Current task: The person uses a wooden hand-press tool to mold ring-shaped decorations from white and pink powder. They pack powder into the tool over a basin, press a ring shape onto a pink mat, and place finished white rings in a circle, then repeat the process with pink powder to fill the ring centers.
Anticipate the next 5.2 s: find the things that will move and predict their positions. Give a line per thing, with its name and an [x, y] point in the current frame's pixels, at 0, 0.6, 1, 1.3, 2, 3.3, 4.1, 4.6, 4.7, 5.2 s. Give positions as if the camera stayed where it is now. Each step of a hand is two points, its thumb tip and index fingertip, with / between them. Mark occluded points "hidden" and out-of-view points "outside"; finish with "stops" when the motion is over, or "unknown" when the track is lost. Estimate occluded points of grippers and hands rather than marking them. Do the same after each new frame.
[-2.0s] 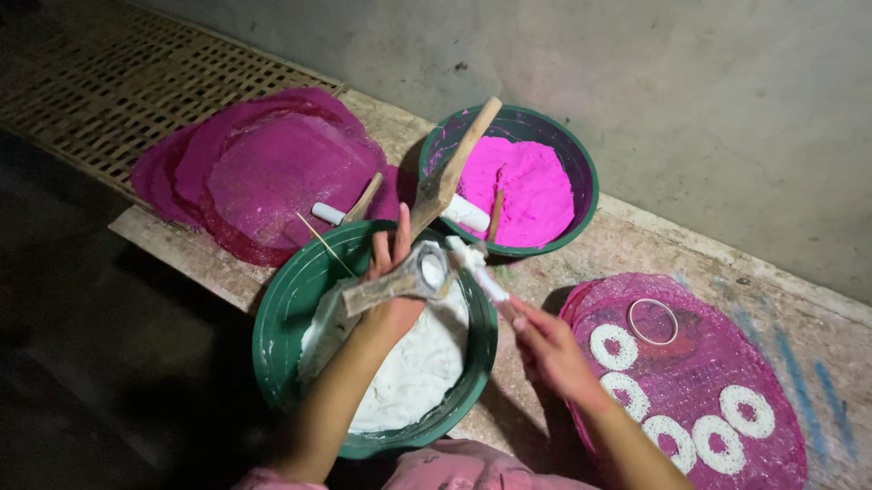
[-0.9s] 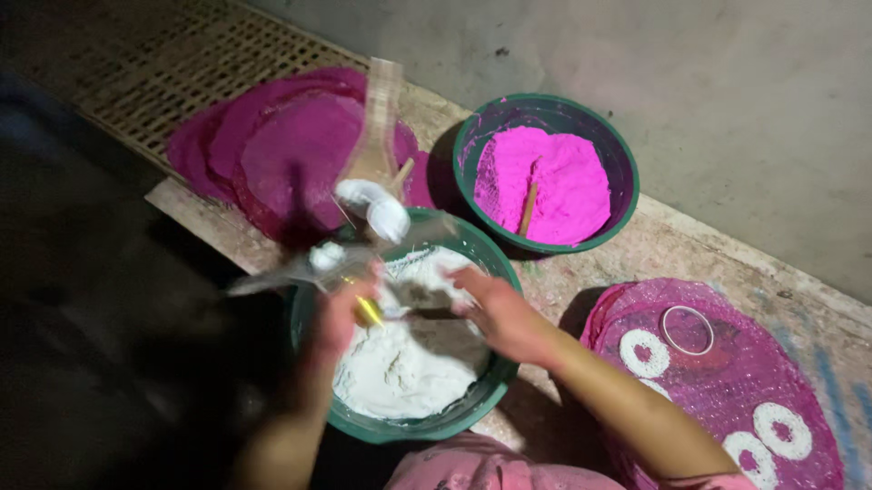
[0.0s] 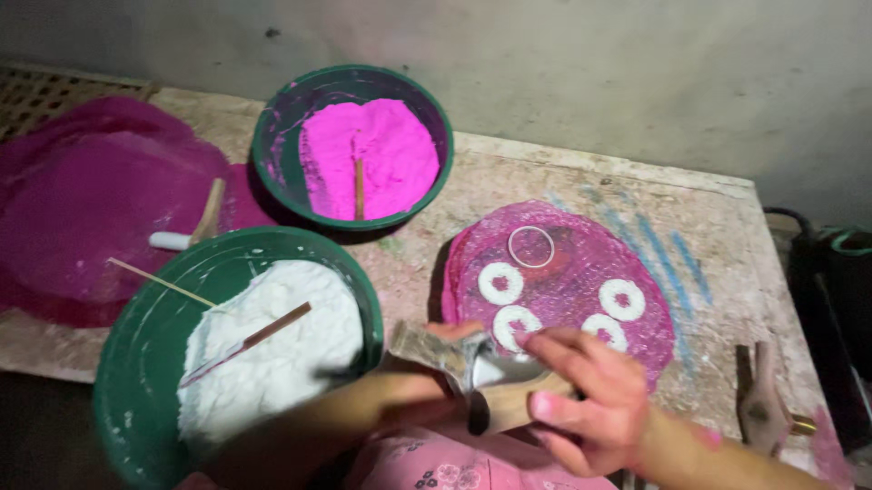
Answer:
wooden hand press with white dough: [484, 378] [600, 316] [712, 369] [708, 342] [675, 342] [557, 334] [521, 302] [505, 292] [506, 298] [580, 272]
thin white plastic ring: [531, 246] [531, 246] [531, 246] [531, 246] [496, 325] [504, 324] stops
round pink mesh mat with white rings: [559, 299] [559, 299] [555, 316] [549, 316] [544, 303] stops
left hand: [491, 402]/[502, 375] [543, 306]/[562, 278] [497, 233]/[500, 229] [456, 290]/[439, 276] [496, 357]/[483, 289] [454, 245]/[488, 253] [434, 244]/[450, 256] [418, 226]/[435, 243] [416, 233]/[433, 248] [506, 264]/[504, 245]
right hand: [528, 412]/[535, 386] [602, 407]/[584, 365] [661, 413]/[648, 352] [660, 395]/[626, 339] [633, 405]/[614, 364] [602, 341]/[580, 379] [556, 314]/[575, 342] [537, 312]/[545, 315] [535, 315]/[542, 327] [631, 299]/[633, 316]

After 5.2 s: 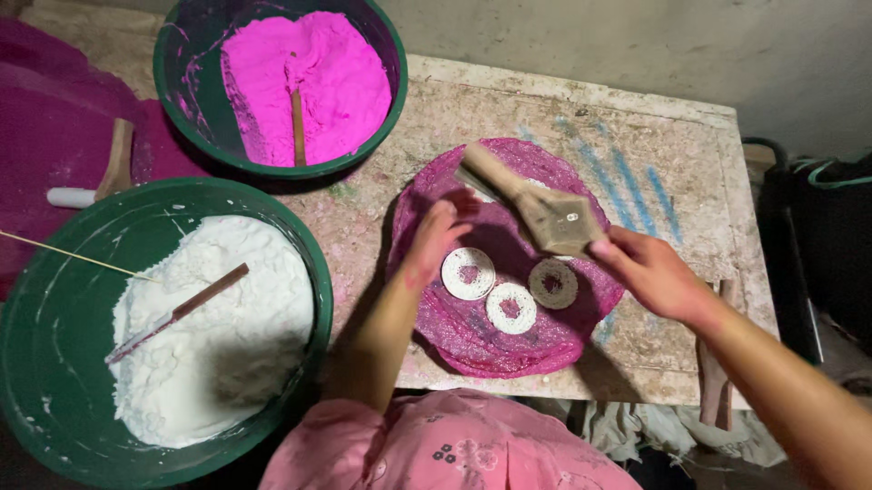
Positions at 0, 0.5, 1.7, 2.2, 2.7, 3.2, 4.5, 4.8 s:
wooden hand press with white dough: [548, 218] [666, 266] [361, 425] [150, 416] [136, 308] [97, 318] [59, 363] [118, 329]
thin white plastic ring: [467, 274] [472, 270] [504, 249] stops
wooden spatula with white dough: [178, 313] [178, 313] [178, 313] [178, 313] hidden hidden [257, 375] [205, 343]
left hand: [466, 212]/[465, 190] [472, 298]/[471, 223] [368, 429]/[382, 372] [131, 455]/[151, 415] [181, 333]/[166, 310] [150, 327]/[26, 320] [107, 367]/[4, 375] [159, 342]/[83, 324]
right hand: [600, 246]/[602, 263] [697, 322]/[629, 308] [441, 427]/[416, 373] [320, 374]/[306, 348] [169, 289]/[118, 259] [160, 353]/[104, 349] [303, 364]/[297, 360] [268, 323]/[246, 319]

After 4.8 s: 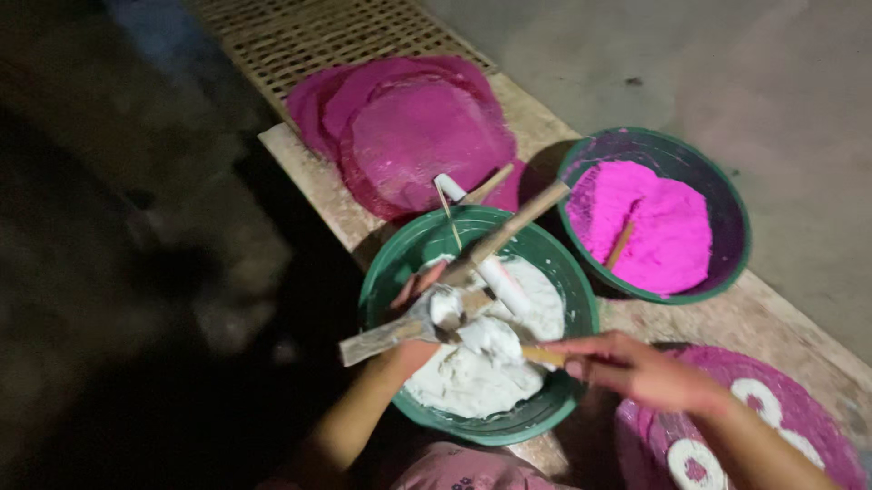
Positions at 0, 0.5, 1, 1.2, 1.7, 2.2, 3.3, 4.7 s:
wooden hand press with white dough: [452, 289] [484, 321] [489, 320] [472, 293] [443, 265] [462, 254] [659, 465] outside
wooden spatula with white dough: [525, 351] [506, 353] [505, 348] [519, 294] [506, 306] [506, 291] [456, 335] [456, 335]
left hand: [457, 314]/[447, 272] [478, 345]/[490, 309] [491, 347]/[495, 291] [467, 320]/[467, 263] [459, 295]/[443, 244] [469, 273]/[457, 231] [643, 484]/[649, 448] [765, 358]/[775, 377]
right hand: [566, 374]/[540, 354] [555, 393]/[562, 395] [546, 387]/[555, 391] [601, 352]/[597, 341] [570, 356]/[555, 323] [528, 341]/[519, 306] outside/[845, 475] outside

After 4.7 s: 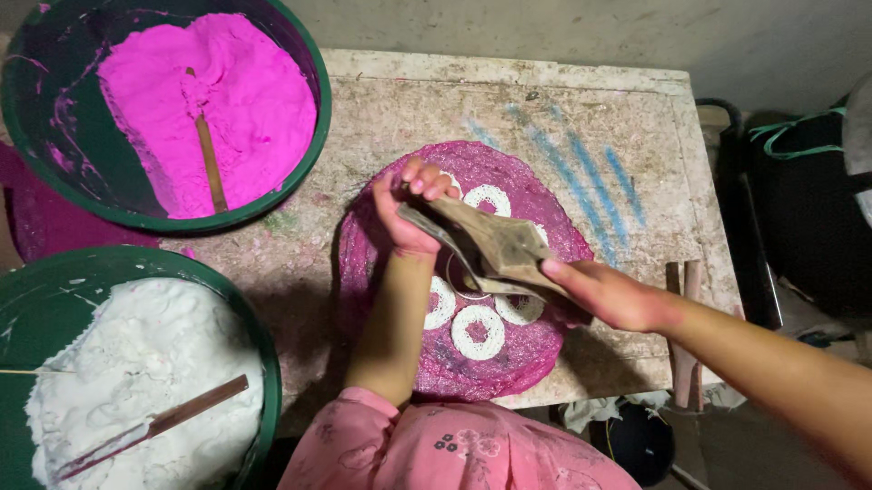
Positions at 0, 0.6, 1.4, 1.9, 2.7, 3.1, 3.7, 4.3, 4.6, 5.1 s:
wooden hand press with white dough: [493, 249] [504, 239] [536, 240] [682, 286] [712, 313] [722, 318] [713, 318] [705, 309] [706, 309] [686, 300]
thin white plastic ring: [470, 278] [470, 278] [470, 278] [478, 272] [479, 266] [477, 270] [474, 270] [476, 273] [477, 268] [339, 285]
left hand: [388, 173]/[406, 181] [409, 159]/[426, 170] [447, 175]/[472, 169] [480, 301]/[479, 230] [498, 278]/[488, 243] [503, 261]/[497, 258] [476, 278]/[481, 276] [479, 298]/[478, 238] [486, 295]/[466, 219] [355, 251]/[349, 220]
right hand: [549, 261]/[550, 313] [551, 261]/[562, 290] [593, 269]/[591, 296] [716, 351]/[651, 315] [741, 384]/[690, 326] [746, 392]/[684, 333] [740, 385]/[688, 325] [728, 379]/[672, 321] [728, 382]/[674, 322] [709, 374]/[640, 327]

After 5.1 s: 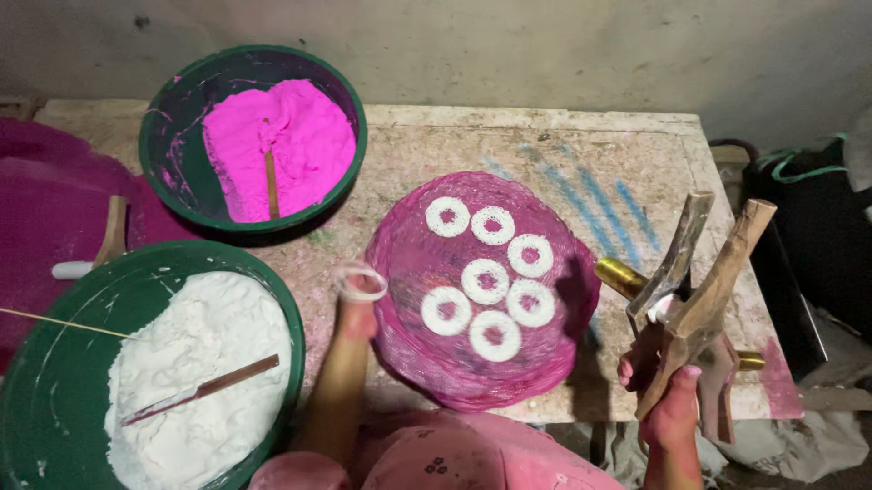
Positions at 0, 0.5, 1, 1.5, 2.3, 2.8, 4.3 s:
wooden hand press with white dough: [681, 302] [623, 276] [635, 291] [501, 282] [436, 273] [424, 259] [629, 242]
thin white plastic ring: [361, 283] [386, 309] [432, 300] [433, 293] [433, 293] [433, 293] [355, 385]
left hand: [376, 254]/[375, 232] [367, 297]/[373, 284] [413, 293]/[407, 280] [391, 238]/[415, 221] [322, 237]/[352, 245] [307, 220]/[340, 232] [377, 406]/[331, 352]
right hand: [705, 371]/[643, 334] [646, 346]/[604, 315] [651, 359]/[605, 325] [549, 314]/[535, 344] [461, 268]/[493, 295] [448, 262]/[468, 265] [610, 262]/[651, 261]

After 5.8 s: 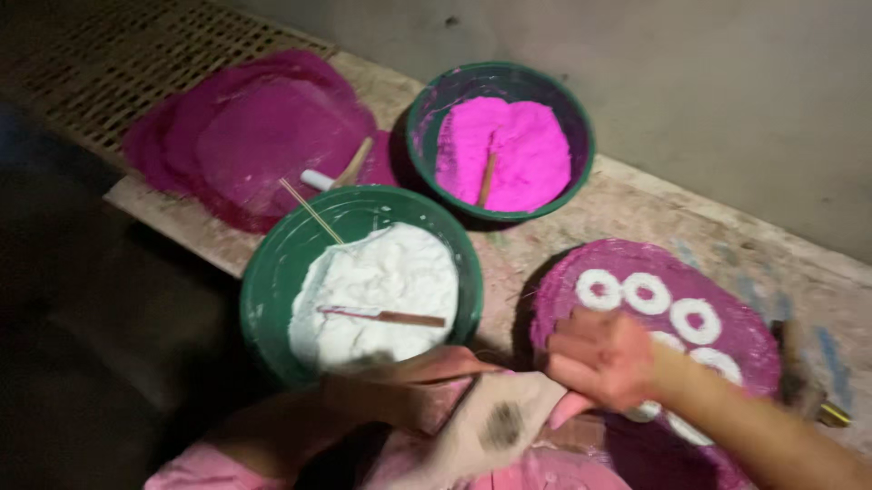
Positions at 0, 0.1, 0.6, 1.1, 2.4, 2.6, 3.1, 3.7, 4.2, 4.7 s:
wooden hand press with pink dough: [490, 425] [471, 437] [393, 325] [413, 217] [398, 176] [376, 135] [392, 114] [393, 117] [389, 119] [438, 204]
wooden spatula with pink dough: [488, 176] [488, 176] [488, 176] [488, 176] [488, 176] [490, 158] [502, 158] [514, 167] [525, 175] [488, 215]
left hand: [523, 439]/[539, 408] [469, 437]/[482, 414] [332, 340]/[367, 320] [413, 270]/[418, 265] [415, 193]/[413, 182] [405, 149]/[411, 158] [420, 117]/[420, 114] [419, 114]/[418, 110] [415, 116]/[398, 106] [447, 220]/[448, 184]
right hand: [548, 430]/[558, 369] [538, 432]/[536, 369] [526, 346]/[534, 318] [455, 226]/[440, 149] [461, 176]/[440, 150] [465, 141]/[478, 139] [474, 151]/[488, 156] [432, 127]/[435, 127] [529, 170]/[516, 163] [506, 224]/[506, 219]

